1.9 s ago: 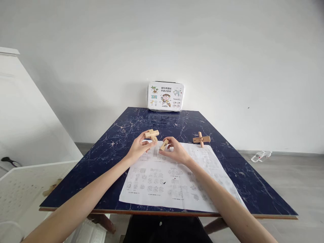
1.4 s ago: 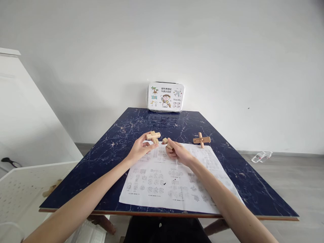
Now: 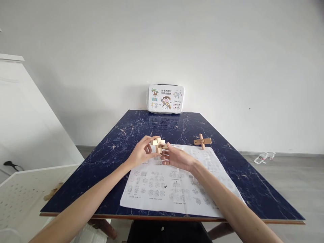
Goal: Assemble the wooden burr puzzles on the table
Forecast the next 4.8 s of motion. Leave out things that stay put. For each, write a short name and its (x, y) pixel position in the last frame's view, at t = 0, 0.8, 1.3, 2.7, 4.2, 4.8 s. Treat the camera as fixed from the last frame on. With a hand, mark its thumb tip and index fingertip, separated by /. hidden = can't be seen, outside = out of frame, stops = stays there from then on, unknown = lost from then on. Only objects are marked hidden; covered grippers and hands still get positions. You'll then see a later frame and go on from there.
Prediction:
light wooden burr puzzle: (158, 144) (159, 144) (160, 148) (158, 147) (188, 137) (188, 137)
left hand: (160, 154)/(160, 138) (160, 153)/(160, 137) (162, 158)/(162, 141) (161, 157)/(160, 141) (160, 155)/(159, 156) (160, 158)/(157, 162)
right hand: (168, 143)/(160, 149) (167, 145)/(158, 145) (164, 149)/(158, 147) (164, 145)/(164, 150) (164, 145)/(165, 149) (159, 152)/(162, 156)

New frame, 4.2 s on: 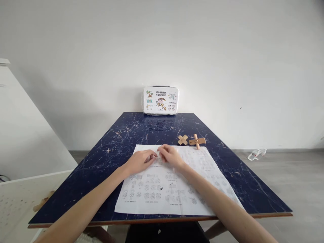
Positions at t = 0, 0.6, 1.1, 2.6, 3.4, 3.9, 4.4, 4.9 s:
left hand: (156, 158)/(155, 158) (156, 161)/(153, 164) (156, 161)/(153, 165) (155, 161)/(152, 164) (156, 161)/(156, 162) stops
right hand: (159, 148)/(161, 151) (155, 154)/(158, 159) (155, 154)/(158, 159) (155, 155)/(157, 159) (172, 136)/(171, 147) (196, 134)/(191, 143) stops

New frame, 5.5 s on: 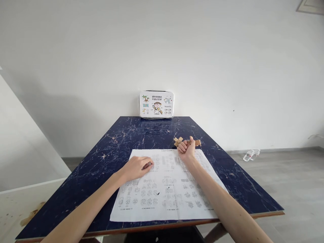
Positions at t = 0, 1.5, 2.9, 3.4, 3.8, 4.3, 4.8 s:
flat brown wooden cross-puzzle bar: (195, 143) hidden (150, 160) (153, 157) (152, 157) (149, 160) (149, 160)
left hand: (152, 166)/(153, 167) (151, 161)/(152, 159) (154, 166)/(155, 152) (152, 160)/(152, 156) (152, 160)/(151, 155) (157, 170)/(153, 147) (157, 170)/(154, 148)

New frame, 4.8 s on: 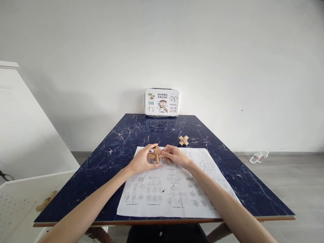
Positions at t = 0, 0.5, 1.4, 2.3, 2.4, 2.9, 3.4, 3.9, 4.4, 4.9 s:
flat brown wooden cross-puzzle bar: (156, 155) (156, 155) (155, 155) (157, 153) (157, 153) (159, 152) (161, 144) (157, 149) (156, 154) (157, 151)
notched brown wooden puzzle slat: hidden hidden hidden (155, 155) (155, 155) (154, 155) (145, 152) (137, 140) hidden hidden
slotted brown wooden puzzle slat: hidden hidden hidden hidden hidden (156, 146) (161, 144) (156, 149) (154, 154) (152, 152)
left hand: (162, 166)/(159, 145) (162, 166)/(159, 145) (161, 166)/(158, 145) (159, 164)/(158, 144) (159, 164)/(159, 147) (159, 160)/(161, 154) (148, 143)/(150, 149) (142, 145)/(141, 142) (159, 165)/(157, 144) (157, 162)/(156, 143)
right hand: (162, 152)/(164, 154) (161, 151)/(165, 154) (160, 151)/(162, 153) (161, 150)/(164, 152) (161, 150)/(164, 152) (162, 148)/(165, 151) (167, 143)/(169, 146) (163, 146)/(165, 149) (161, 150)/(162, 152) (163, 147)/(163, 150)

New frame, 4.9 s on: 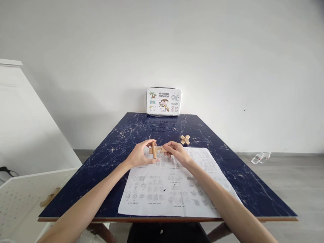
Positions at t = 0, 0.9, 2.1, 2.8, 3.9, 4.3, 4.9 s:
light wooden burr puzzle: (185, 140) (185, 140) (185, 140) (185, 140) (181, 139) (172, 139) (155, 150)
flat brown wooden cross-puzzle bar: (158, 150) (162, 155) hidden hidden hidden hidden hidden
left hand: (159, 161)/(157, 142) (151, 162)/(154, 144) (153, 157)/(157, 148) (154, 155)/(157, 148) (153, 155)/(155, 154) (155, 154)/(156, 151) (159, 157)/(159, 147)
right hand: (165, 146)/(165, 149) (168, 146)/(167, 150) (163, 152)/(158, 147) (171, 142)/(173, 137) (178, 139)/(183, 136) (175, 136)/(176, 140) (162, 148)/(160, 149)

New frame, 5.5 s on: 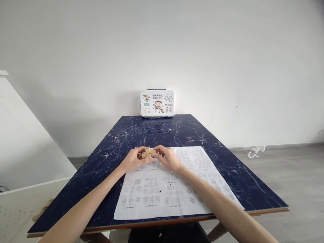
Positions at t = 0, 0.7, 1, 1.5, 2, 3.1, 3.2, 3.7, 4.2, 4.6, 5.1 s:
left hand: (153, 159)/(152, 152) (152, 160)/(151, 150) (154, 160)/(151, 149) (154, 159)/(152, 147) (154, 160)/(153, 144) (155, 160)/(154, 149) (155, 161)/(154, 150) (153, 159)/(152, 158) (155, 162)/(155, 152) (156, 163)/(154, 147) (154, 158)/(151, 144)
right hand: (153, 153)/(153, 153) (153, 152)/(154, 154) (154, 152)/(156, 154) (154, 151)/(155, 152) (154, 150)/(156, 152) (154, 154)/(157, 156) (154, 154)/(159, 159) (154, 155)/(159, 160) (154, 153)/(164, 160) (156, 150)/(164, 159) (161, 145)/(166, 155)

